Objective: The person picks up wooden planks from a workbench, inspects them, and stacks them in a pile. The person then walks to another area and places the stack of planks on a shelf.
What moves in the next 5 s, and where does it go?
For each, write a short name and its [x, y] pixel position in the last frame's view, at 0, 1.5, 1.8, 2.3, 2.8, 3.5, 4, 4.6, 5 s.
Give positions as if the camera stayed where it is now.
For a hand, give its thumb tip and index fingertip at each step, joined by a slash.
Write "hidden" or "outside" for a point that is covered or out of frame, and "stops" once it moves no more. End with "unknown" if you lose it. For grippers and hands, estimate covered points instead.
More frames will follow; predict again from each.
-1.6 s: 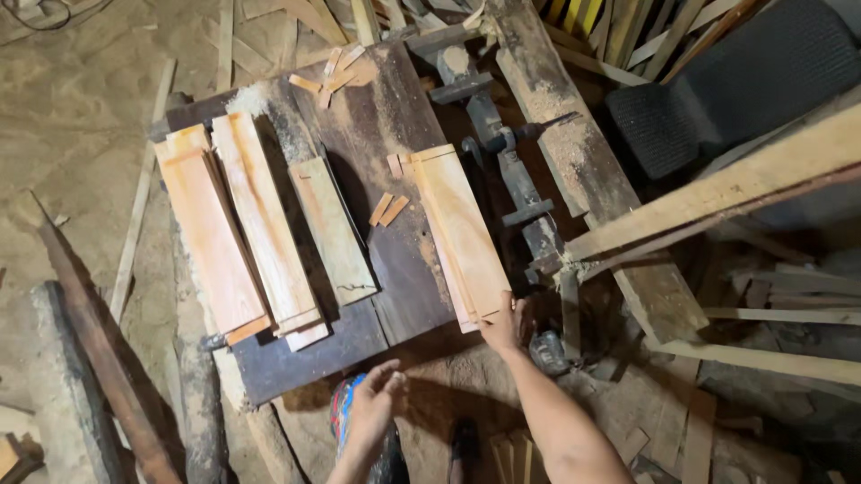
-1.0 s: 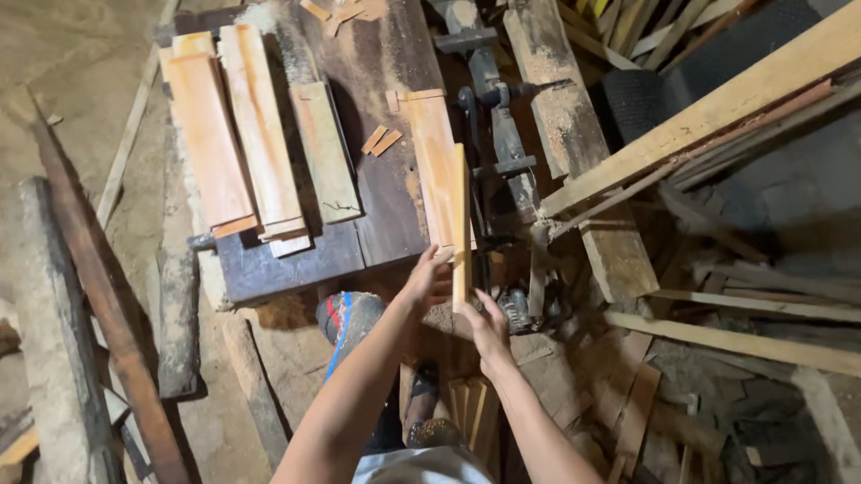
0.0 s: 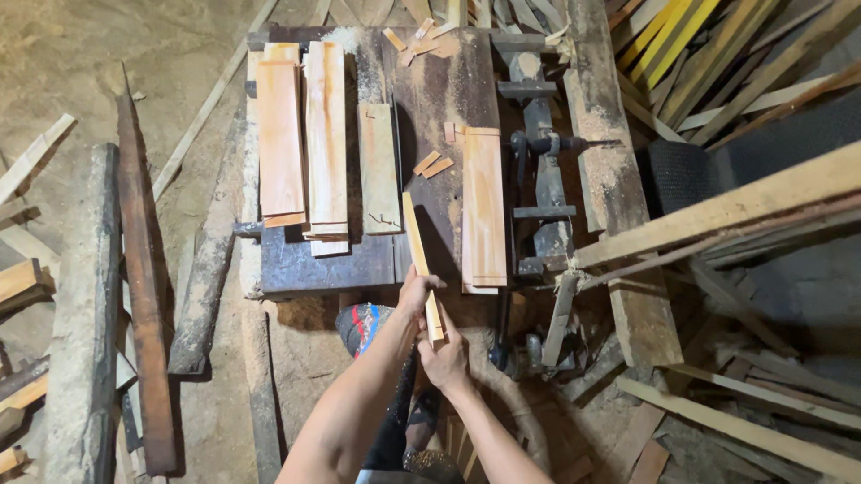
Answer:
light wooden plank: [422, 265] [394, 247] [393, 248] [388, 243] [389, 241] [431, 276] [448, 277] [422, 304] [420, 301]
left hand: [442, 282]/[435, 266] [410, 266]/[393, 248] [411, 268]/[395, 247] [406, 265]/[390, 244] [407, 260]/[391, 241] [423, 309]/[396, 250] [473, 309]/[443, 261] [425, 260]/[433, 273] [443, 295]/[438, 289]
right hand: [425, 337]/[433, 301] [391, 306]/[396, 280] [390, 302]/[395, 278] [383, 298]/[390, 273] [382, 296]/[390, 272] [435, 282]/[444, 263] [496, 289]/[470, 265] [451, 402]/[456, 353] [428, 370]/[437, 338]

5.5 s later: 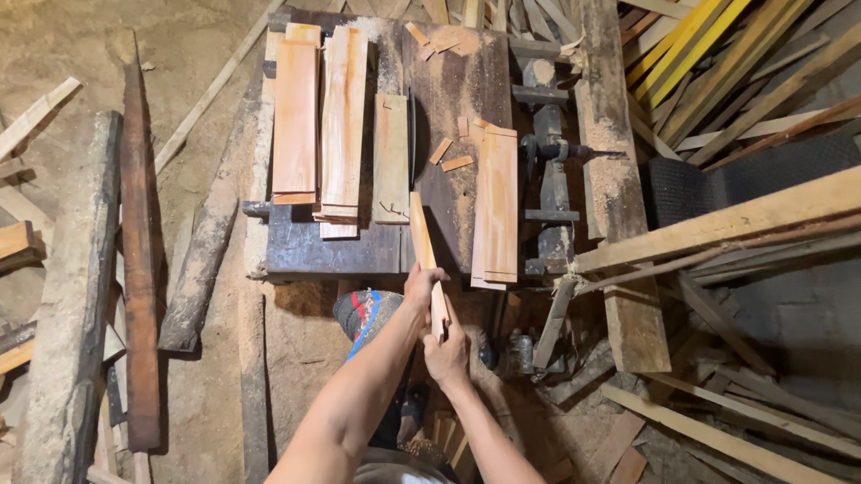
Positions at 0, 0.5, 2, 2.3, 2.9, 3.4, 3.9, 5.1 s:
light wooden plank: [428, 263] [423, 238] [424, 221] [422, 217] [424, 233] [411, 257] [329, 219] [295, 111]
left hand: [445, 276]/[438, 268] [438, 253]/[433, 235] [437, 241]/[420, 226] [437, 238]/[418, 224] [442, 248]/[421, 235] [415, 271]/[425, 264] [333, 237]/[331, 215] [299, 181]/[272, 148]
right hand: [431, 333]/[442, 293] [426, 309]/[435, 269] [426, 291]/[433, 252] [425, 286]/[432, 249] [429, 302]/[436, 258] [432, 340]/[439, 292] [360, 276]/[358, 257] [309, 216]/[328, 189]

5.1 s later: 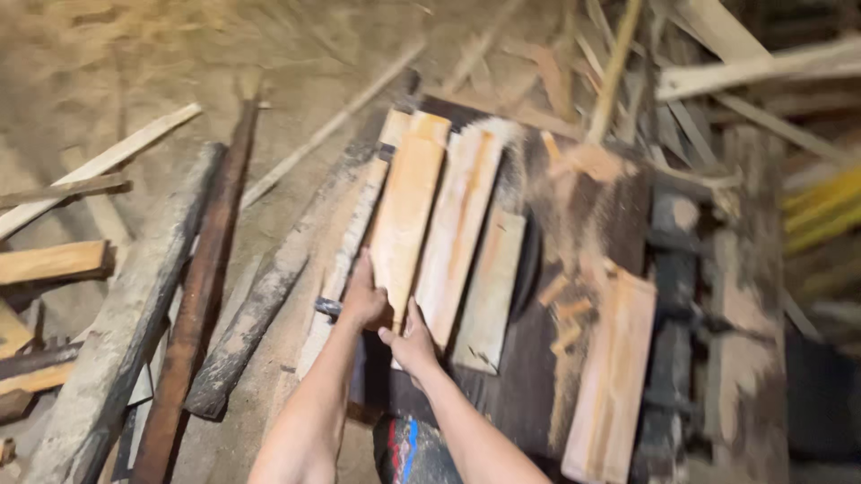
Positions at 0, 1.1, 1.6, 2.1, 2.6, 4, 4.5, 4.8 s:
light wooden plank: [615, 376] [617, 375] outside outside [527, 463] [525, 414] stops
left hand: [382, 285]/[364, 242] [534, 462]/[535, 430] outside/[546, 435] outside/[558, 452] [527, 454]/[524, 409] [523, 416]/[509, 374] stops
right hand: [383, 333]/[410, 299] [554, 444]/[598, 440] outside outside outside outside/[523, 444] outside/[524, 442] outside/[522, 440]

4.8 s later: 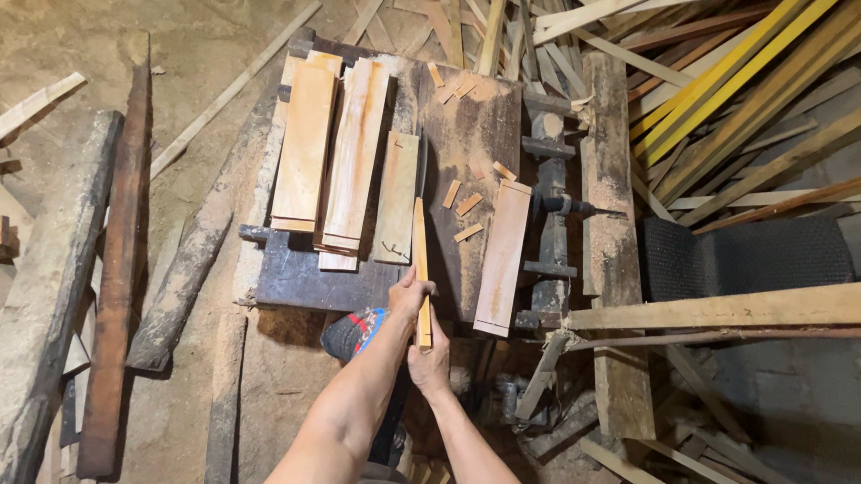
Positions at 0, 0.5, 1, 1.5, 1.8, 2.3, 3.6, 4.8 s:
light wooden plank: [421, 272] [422, 273] [423, 271] [423, 267] [423, 265] [421, 263] [436, 319] [431, 328]
left hand: [432, 291]/[416, 267] [434, 291]/[418, 265] [434, 291]/[418, 266] [435, 286]/[419, 261] [433, 284]/[417, 260] [433, 283]/[417, 260] [424, 321]/[418, 303] [417, 267]/[427, 279]
right hand: [412, 332]/[424, 297] [413, 337]/[425, 301] [415, 335]/[425, 296] [413, 327]/[426, 293] [410, 324]/[424, 290] [407, 318]/[421, 289] [449, 353]/[457, 342] [495, 434]/[458, 376]

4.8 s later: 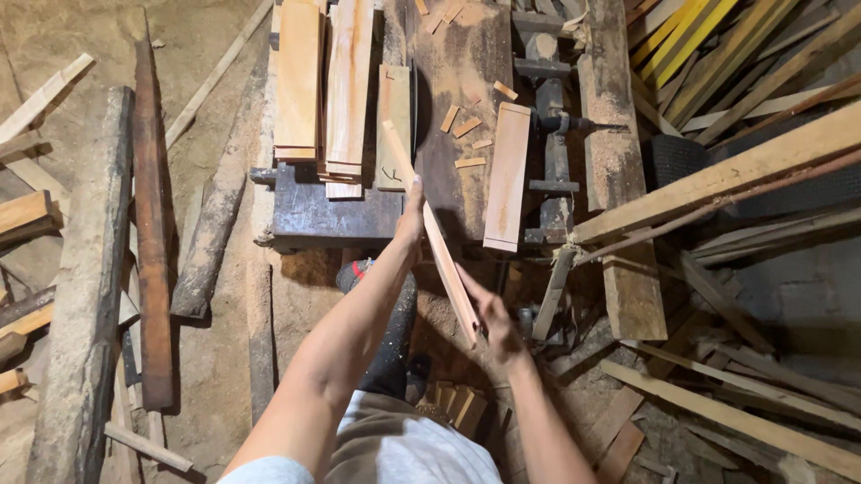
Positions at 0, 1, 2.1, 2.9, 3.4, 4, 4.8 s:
light wooden plank: [432, 233] [422, 212] [424, 192] [420, 186] [419, 183] [420, 182] [421, 206]
left hand: [415, 181]/[428, 200] [436, 235]/[433, 220] [437, 223]/[422, 206] [435, 216]/[421, 198] [435, 211]/[420, 195] [435, 208]/[419, 196] [441, 227]/[424, 212]
right hand: [492, 301]/[459, 267] [424, 289]/[433, 242] [428, 269]/[434, 223] [424, 265]/[430, 219] [423, 258]/[430, 212] [421, 256]/[429, 212] [424, 278]/[431, 234]

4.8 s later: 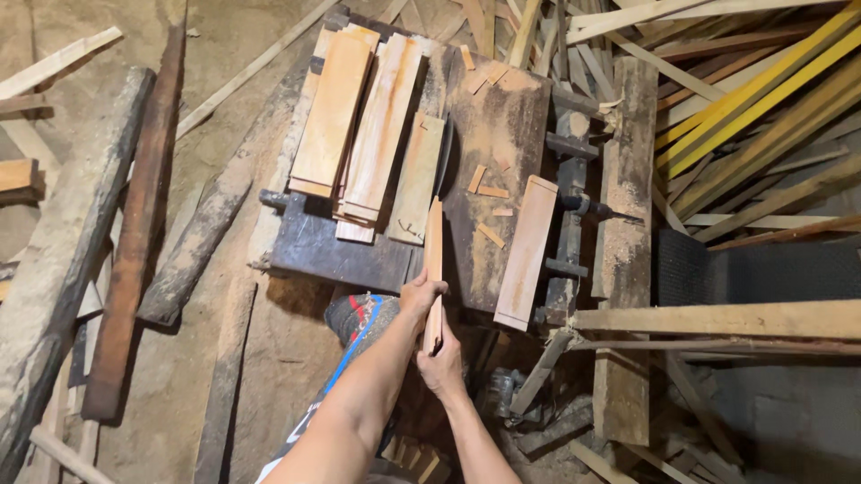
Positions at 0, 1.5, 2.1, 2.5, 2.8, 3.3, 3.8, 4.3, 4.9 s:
light wooden plank: [433, 274] [474, 308] [410, 277] [366, 228] [339, 176] [328, 117] [335, 113] stops
pinkish wooden plank: [526, 251] [526, 251] [526, 251] [526, 251] [526, 251] [526, 251] [526, 251] [531, 255] [509, 296]
left hand: [445, 291]/[430, 268] [453, 323]/[456, 309] [392, 239]/[401, 238] [367, 265]/[355, 231] [332, 248]/[328, 232] [313, 189]/[294, 179] [393, 252]/[391, 245] [444, 323]/[442, 312] [445, 331]/[441, 321]
right hand: [421, 349]/[437, 302] [468, 340]/[475, 326] [445, 353]/[449, 338] [389, 269]/[383, 271] [355, 233]/[350, 225] [382, 261]/[383, 252] [424, 299]/[426, 292] [491, 330]/[521, 321] [452, 362]/[474, 355]

